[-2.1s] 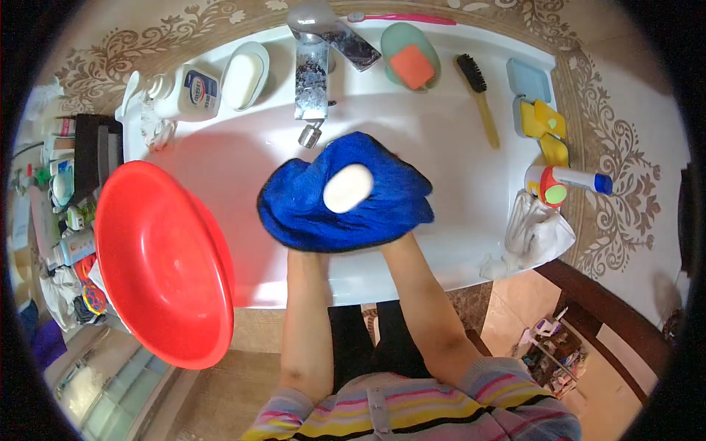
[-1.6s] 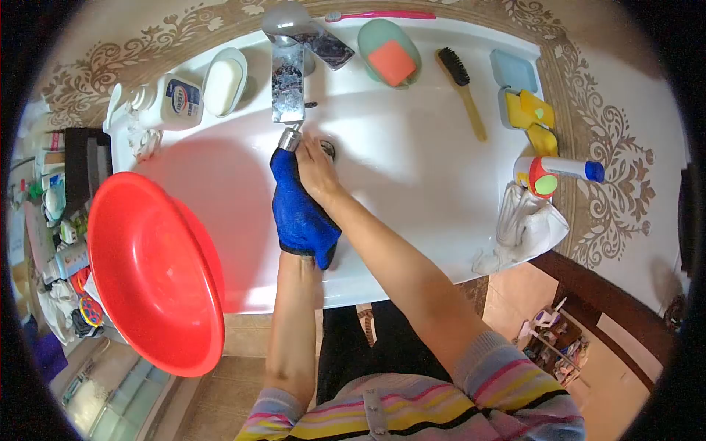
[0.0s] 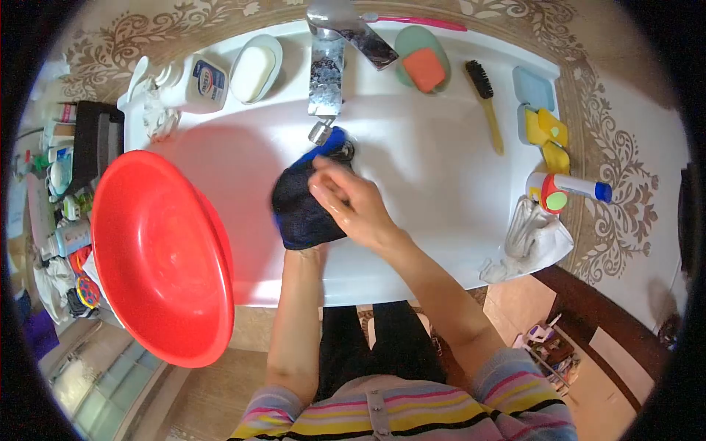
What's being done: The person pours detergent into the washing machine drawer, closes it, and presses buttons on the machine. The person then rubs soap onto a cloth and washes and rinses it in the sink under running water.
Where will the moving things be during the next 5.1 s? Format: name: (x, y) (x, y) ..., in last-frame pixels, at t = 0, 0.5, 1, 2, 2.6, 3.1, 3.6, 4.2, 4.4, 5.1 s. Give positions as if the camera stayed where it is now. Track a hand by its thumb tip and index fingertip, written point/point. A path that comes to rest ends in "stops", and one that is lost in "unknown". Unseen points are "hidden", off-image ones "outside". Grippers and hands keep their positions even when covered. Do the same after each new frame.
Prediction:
blue and dark grey cloth: (306, 198) (316, 187) (343, 192) (356, 209) (377, 180) (363, 188) (360, 202) (368, 194) (378, 208) (385, 181)
white oval soap bar: (320, 196) (358, 186) (393, 178) hidden hidden hidden hidden hidden hidden (367, 195)
left hand: (310, 181)/(315, 168) (298, 185)/(316, 163) (302, 191)/(323, 173) (358, 172)/(376, 156) (339, 171)/(357, 160) (314, 182)/(328, 163) (334, 175)/(355, 162) (349, 186)/(363, 179) (361, 191)/(374, 184) (324, 193)/(322, 180)
right hand: (316, 188)/(315, 175) (306, 196)/(309, 167) (420, 157)/(399, 143) (362, 164)/(368, 148) (420, 156)/(401, 148) (394, 163)/(384, 153) (348, 177)/(348, 154) (367, 185)/(373, 164) (366, 175)/(367, 158) (435, 156)/(437, 145)

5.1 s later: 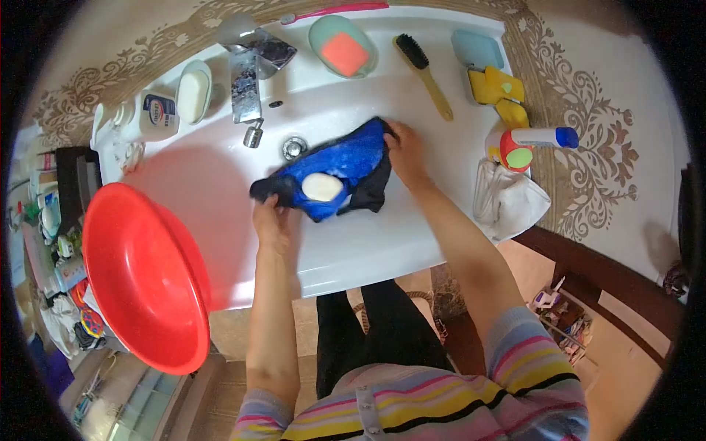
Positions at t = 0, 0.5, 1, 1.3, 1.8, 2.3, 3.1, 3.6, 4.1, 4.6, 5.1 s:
blue and dark grey cloth: (336, 170) (332, 162) (327, 169) (311, 190) (318, 197) (325, 175) (324, 186) (325, 178) (325, 194) (314, 198) (312, 218)
white oval soap bar: (322, 186) (309, 183) (331, 166) (345, 156) hidden hidden hidden hidden (368, 138) (311, 212) (346, 116)
left hand: (280, 192)/(278, 180) (304, 218)/(297, 211) (296, 240)/(294, 230) (294, 253)/(296, 246) (302, 281)/(304, 271) (262, 219)/(263, 217) (281, 239)/(278, 239) (318, 244)/(317, 238) (311, 278)/(311, 271) (338, 247)/(334, 234) (302, 287)/(306, 281)
right hand: (383, 136)/(384, 125) (313, 192)/(304, 179) (303, 202)/(293, 190) (331, 165)/(325, 151) (280, 189)/(266, 181) (375, 199)/(374, 186) (412, 142)/(414, 129) (322, 219)/(312, 211) (373, 162)/(361, 150) (312, 218)/(303, 210) (348, 131)/(343, 120)

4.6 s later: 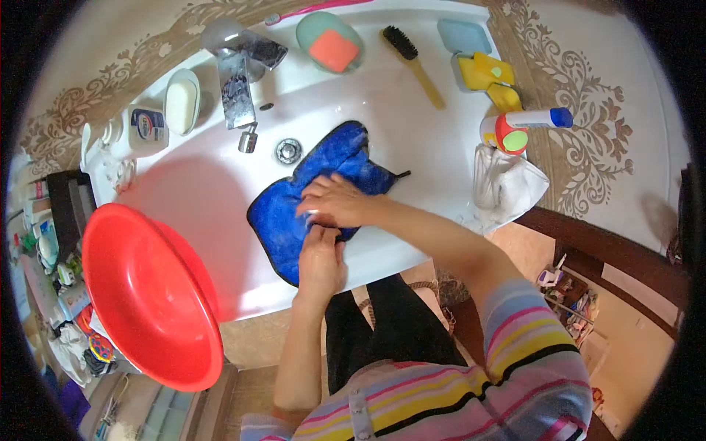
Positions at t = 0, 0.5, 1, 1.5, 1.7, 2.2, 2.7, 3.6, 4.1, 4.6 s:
blue and dark grey cloth: (314, 198) (314, 219) (315, 218) (315, 222) (314, 217) (314, 219) (320, 214) (311, 179) (304, 180) (313, 182)
white oval soap bar: (312, 213) (338, 113) (374, 148) (453, 61) (476, 37) stops
left hand: (343, 246)/(337, 233) (311, 290)/(315, 283) (314, 286)/(316, 281) (316, 290)/(315, 284) (306, 246)/(298, 239) (310, 163)/(313, 167) (308, 152)/(322, 149) (262, 152)/(281, 147) (281, 151)/(301, 145) (296, 149)/(311, 150)
right hand: (314, 219)/(303, 211) (341, 128)/(335, 117) (380, 139)/(369, 129) (459, 30)/(446, 31) (394, 77)/(390, 84) (327, 163)/(330, 159) (301, 150)/(307, 157) (332, 166)/(335, 169) (281, 161)/(288, 158) (294, 140)/(303, 141)

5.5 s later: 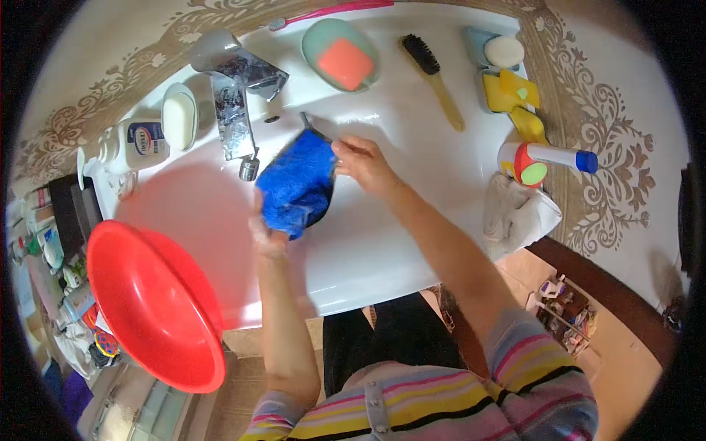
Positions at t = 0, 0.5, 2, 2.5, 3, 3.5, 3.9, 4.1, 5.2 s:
blue and dark grey cloth: (296, 182) (308, 183) (311, 205) (336, 196) (339, 194) (323, 204) (301, 193) (304, 193) (321, 196)
left hand: (257, 186)/(276, 175) (285, 181)/(301, 171) (272, 191)/(290, 181) (293, 181)/(311, 173) (299, 179)/(318, 169) (322, 201)/(315, 200) (252, 201)/(276, 186) (258, 189)/(289, 176) (299, 168)/(313, 162)
right hand: (326, 158)/(323, 158) (283, 192)/(292, 191) (312, 185)/(315, 177) (292, 198)/(299, 194) (295, 192)/(300, 184) (304, 161)/(321, 183) (330, 168)/(325, 163) (286, 218)/(295, 207) (306, 152)/(300, 145)

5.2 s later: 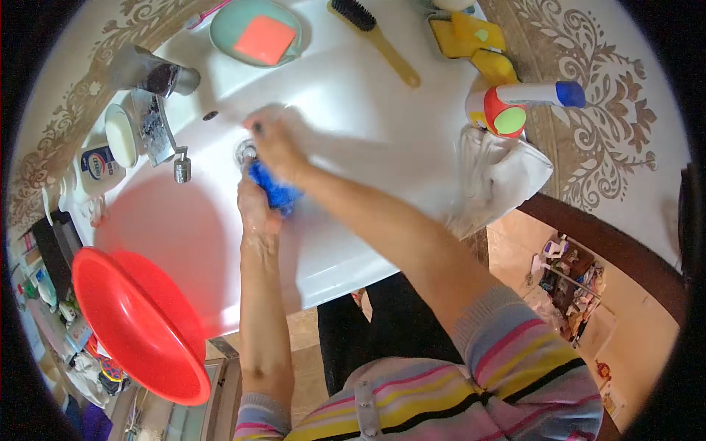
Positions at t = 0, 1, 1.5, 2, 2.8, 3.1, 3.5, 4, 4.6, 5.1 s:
blue and dark grey cloth: (272, 184) (244, 182) (270, 188) (263, 172) (243, 183) (250, 177) (264, 175) (258, 183) (264, 174) (276, 178)
left hand: (242, 159)/(260, 150) (211, 191)/(224, 172) (237, 171)/(250, 160) (235, 168)/(252, 158) (206, 194)/(223, 178) (212, 185)/(230, 170) (221, 191)/(233, 172) (232, 193)/(235, 185) (228, 206)/(229, 198) (229, 178)/(244, 163)
right hand: (250, 142)/(245, 136) (225, 208)/(224, 190) (230, 182)/(235, 165) (241, 195)/(234, 180) (230, 215)/(236, 209) (219, 205)/(220, 190) (239, 174)/(231, 159) (278, 166)/(279, 145) (284, 140)/(286, 128) (241, 195)/(232, 184)

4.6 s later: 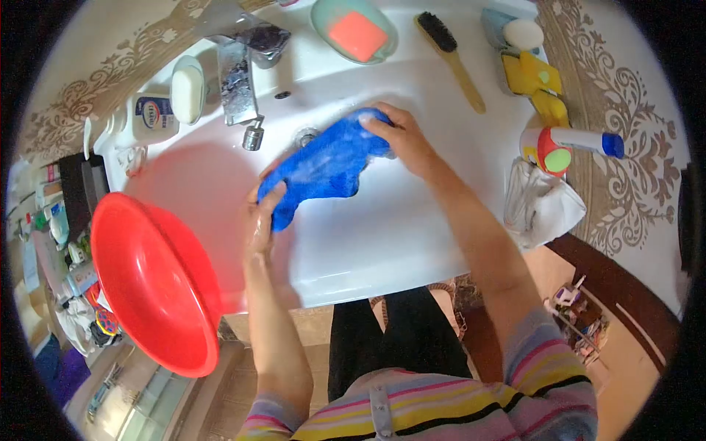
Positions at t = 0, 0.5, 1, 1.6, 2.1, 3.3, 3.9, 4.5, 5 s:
blue and dark grey cloth: (325, 163) (334, 170) (346, 148) (341, 163) (338, 151) (333, 165) (327, 161) (337, 148) (352, 150)
left hand: (283, 187)/(282, 180) (286, 160)/(303, 149) (293, 150)/(321, 139) (279, 175)/(268, 156) (287, 159)/(296, 158) (275, 135)/(315, 139) (332, 160)/(330, 154) (257, 188)/(250, 187) (333, 194)/(320, 160)
right hand: (354, 136)/(357, 124) (299, 178)/(292, 166) (319, 161)/(310, 149) (384, 168)/(363, 134) (368, 120)/(370, 126) (356, 116)/(355, 106) (340, 147)/(342, 156) (425, 86)/(418, 96) (386, 137)/(382, 115)

